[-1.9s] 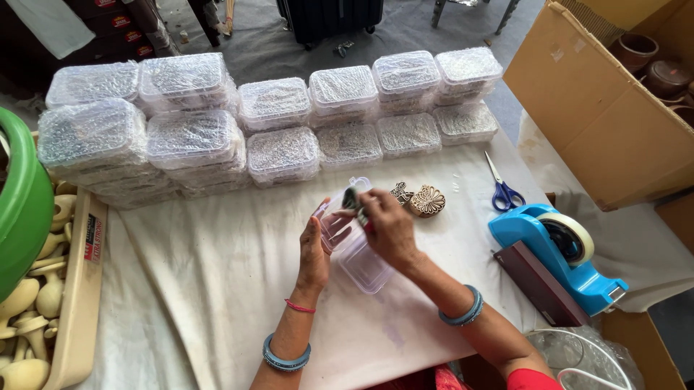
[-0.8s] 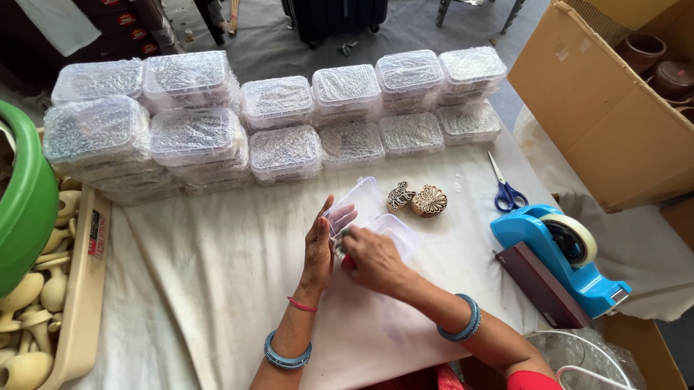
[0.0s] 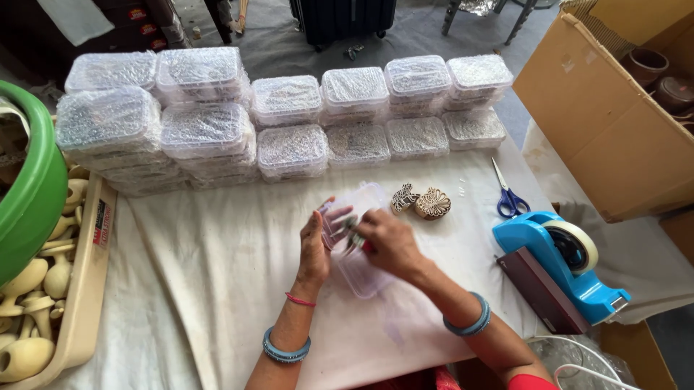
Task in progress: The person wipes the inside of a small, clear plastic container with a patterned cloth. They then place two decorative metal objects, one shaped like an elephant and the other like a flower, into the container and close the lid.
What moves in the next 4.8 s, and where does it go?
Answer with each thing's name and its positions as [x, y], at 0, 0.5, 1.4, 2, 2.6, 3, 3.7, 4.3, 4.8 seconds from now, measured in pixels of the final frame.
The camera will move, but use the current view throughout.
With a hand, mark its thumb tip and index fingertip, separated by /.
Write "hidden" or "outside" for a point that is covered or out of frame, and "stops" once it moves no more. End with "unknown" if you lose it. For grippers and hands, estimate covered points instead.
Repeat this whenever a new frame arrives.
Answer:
clear plastic container with hinged lid: [360, 238] [352, 239] [347, 226] [338, 210] [350, 215] [344, 208] [340, 205] [326, 205] [299, 213]
red and green patterned cloth: [356, 234] [365, 216] [339, 252] [341, 241] [355, 247] [361, 236] [350, 246] [339, 294] [360, 230]
left hand: [314, 211]/[333, 196] [325, 217]/[336, 197] [322, 214]/[337, 206] [318, 215]/[335, 204] [337, 226]/[349, 217] [329, 223]/[347, 207] [323, 217]/[336, 213] [304, 228]/[323, 213] [253, 222]/[279, 209]
right hand: [362, 247]/[350, 231] [366, 231]/[365, 216] [349, 262]/[334, 250] [339, 254]/[338, 238] [350, 230]/[360, 217] [361, 223]/[361, 214] [348, 260]/[355, 245] [342, 285]/[340, 268] [364, 230]/[362, 215]

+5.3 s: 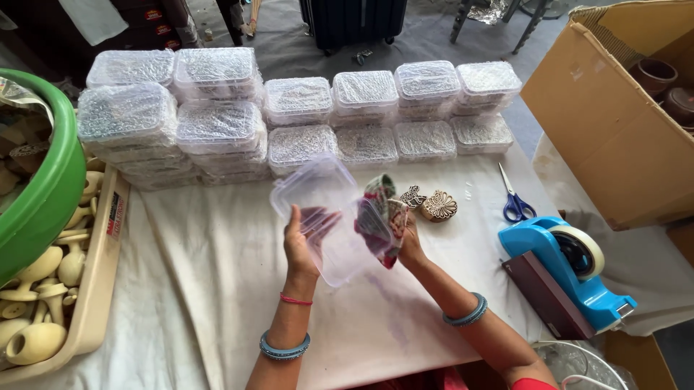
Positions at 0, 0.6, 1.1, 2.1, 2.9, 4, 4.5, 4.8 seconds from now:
clear plastic container with hinged lid: [331, 220] [359, 233] [329, 213] [342, 205] [359, 214] [340, 204] [343, 224] [337, 226]
red and green patterned cloth: [380, 220] [367, 244] [380, 213] [380, 218] [387, 216] [369, 238] [407, 198] [381, 219]
left hand: [287, 208]/[312, 209] [329, 212]/[341, 200] [298, 203]/[316, 202] [337, 223]/[346, 227] [339, 213]/[354, 205] [338, 216]/[347, 213] [330, 218]/[339, 214] [314, 211]/[330, 212]
right hand: [396, 207]/[384, 193] [395, 205]/[367, 204] [385, 205]/[377, 201] [375, 218]/[380, 205] [380, 230]/[383, 212] [377, 233]/[379, 218] [413, 198]/[418, 183] [386, 220]/[390, 202]

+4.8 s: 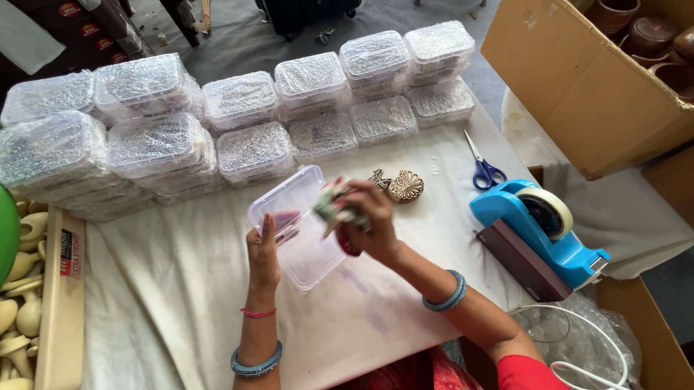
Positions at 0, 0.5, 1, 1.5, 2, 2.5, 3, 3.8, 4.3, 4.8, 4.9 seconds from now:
clear plastic container with hinged lid: [300, 227] [322, 230] [335, 239] [337, 241] [337, 242] [337, 243] [340, 248] [317, 242] [317, 240] [327, 257] [319, 253]
red and green patterned cloth: [339, 216] [329, 229] [332, 214] [337, 203] [337, 206] [336, 205] [339, 206] [307, 218] [314, 211] [309, 225] [295, 240]
left hand: [272, 217]/[292, 214] [298, 226]/[315, 209] [299, 225]/[329, 224] [298, 225]/[327, 223] [296, 226]/[327, 221] [297, 224]/[325, 226] [307, 227]/[332, 217] [282, 230]/[307, 219] [288, 231]/[303, 213] [292, 236]/[310, 212] [287, 244]/[307, 214]
right hand: [346, 216]/[345, 197] [328, 234]/[324, 213] [333, 222]/[331, 200] [335, 212]/[335, 193] [334, 214]/[332, 198] [333, 215]/[334, 197] [338, 212]/[340, 189] [309, 227]/[305, 204] [320, 222]/[317, 202] [319, 231]/[315, 212] [308, 245]/[301, 230]

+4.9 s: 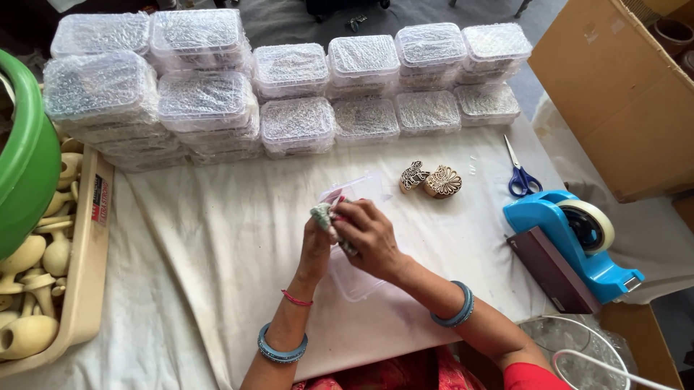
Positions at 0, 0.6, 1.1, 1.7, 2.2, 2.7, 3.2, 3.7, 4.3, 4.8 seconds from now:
clear plastic container with hinged lid: [351, 238] [365, 244] [353, 237] [350, 232] [348, 222] [350, 235] [339, 212] [346, 220] [330, 216] [333, 207]
red and green patterned cloth: [332, 222] [374, 194] [339, 236] [338, 217] [342, 226] [361, 205] [339, 244] [339, 238] [346, 213] [335, 236]
left hand: [323, 225]/[340, 199] [338, 216]/[351, 195] [309, 211]/[331, 195] [318, 213]/[336, 199] [321, 212]/[335, 197] [328, 217]/[334, 200] [319, 215]/[334, 201] [312, 217]/[338, 209] [305, 205]/[304, 189] [314, 207]/[326, 196]
right hand: [344, 229]/[340, 213] [377, 197]/[379, 176] [352, 235]/[342, 225] [345, 225]/[339, 206] [345, 230]/[341, 218] [364, 213]/[364, 198] [338, 249]/[338, 234] [343, 244]/[339, 231] [360, 219]/[356, 200] [341, 241]/[333, 227]

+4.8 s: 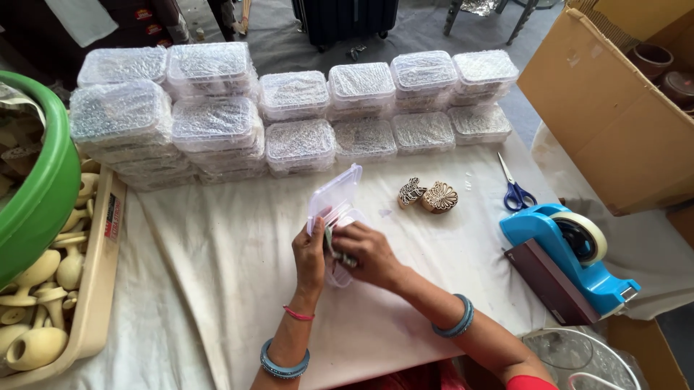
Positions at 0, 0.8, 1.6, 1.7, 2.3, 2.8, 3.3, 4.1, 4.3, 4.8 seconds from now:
clear plastic container with hinged lid: [335, 219] [374, 227] [359, 214] [368, 221] [359, 219] [294, 213] [296, 212] [338, 220] [347, 227] [299, 201]
red and green patterned cloth: [337, 247] [368, 280] [359, 262] [365, 257] [365, 286] [363, 231] [368, 234] [369, 224] [358, 245] [364, 263]
left hand: [317, 219]/[329, 209] [359, 245]/[364, 221] [347, 237]/[348, 214] [352, 241]/[354, 217] [340, 240]/[343, 219] [262, 224]/[277, 207] [267, 224]/[280, 208] [310, 216]/[328, 204] [317, 218]/[322, 196] [275, 212]/[295, 205]
right hand: [343, 252]/[336, 238] [350, 259]/[356, 257] [353, 256]/[345, 243] [353, 245]/[354, 231] [347, 274]/[340, 268] [361, 222]/[360, 214] [360, 240]/[356, 226] [388, 206]/[365, 205] [366, 220]/[341, 222] [359, 239]/[353, 250]

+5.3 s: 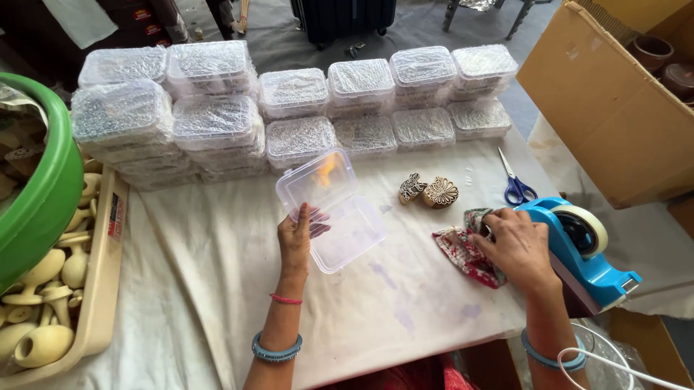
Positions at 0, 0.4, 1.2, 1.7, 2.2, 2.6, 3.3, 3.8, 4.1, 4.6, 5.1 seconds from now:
clear plastic container with hinged lid: [331, 210] [348, 203] [359, 196] stops
elephant-shaped carved ornament: [411, 188] [411, 188] [411, 188] [411, 188] [404, 190] [390, 193] [342, 229] stops
left hand: [304, 204]/[318, 209] [327, 192]/[336, 202] [363, 238]/[333, 201] [364, 239]/[334, 202] [365, 244]/[329, 198] [366, 247]/[330, 200] [365, 247]/[330, 199] [364, 247]/[333, 202] [364, 247]/[333, 202] [357, 242]/[333, 204] [337, 244]/[336, 208]
right hand: [468, 237]/[485, 227] [384, 251]/[380, 235] [414, 213]/[417, 196] [421, 208]/[423, 172] [406, 202]/[396, 172] [389, 203]/[387, 182] [360, 232]/[350, 209] [363, 221]/[351, 207] [361, 219]/[352, 211] [414, 197]/[415, 175] [426, 209]/[439, 170]

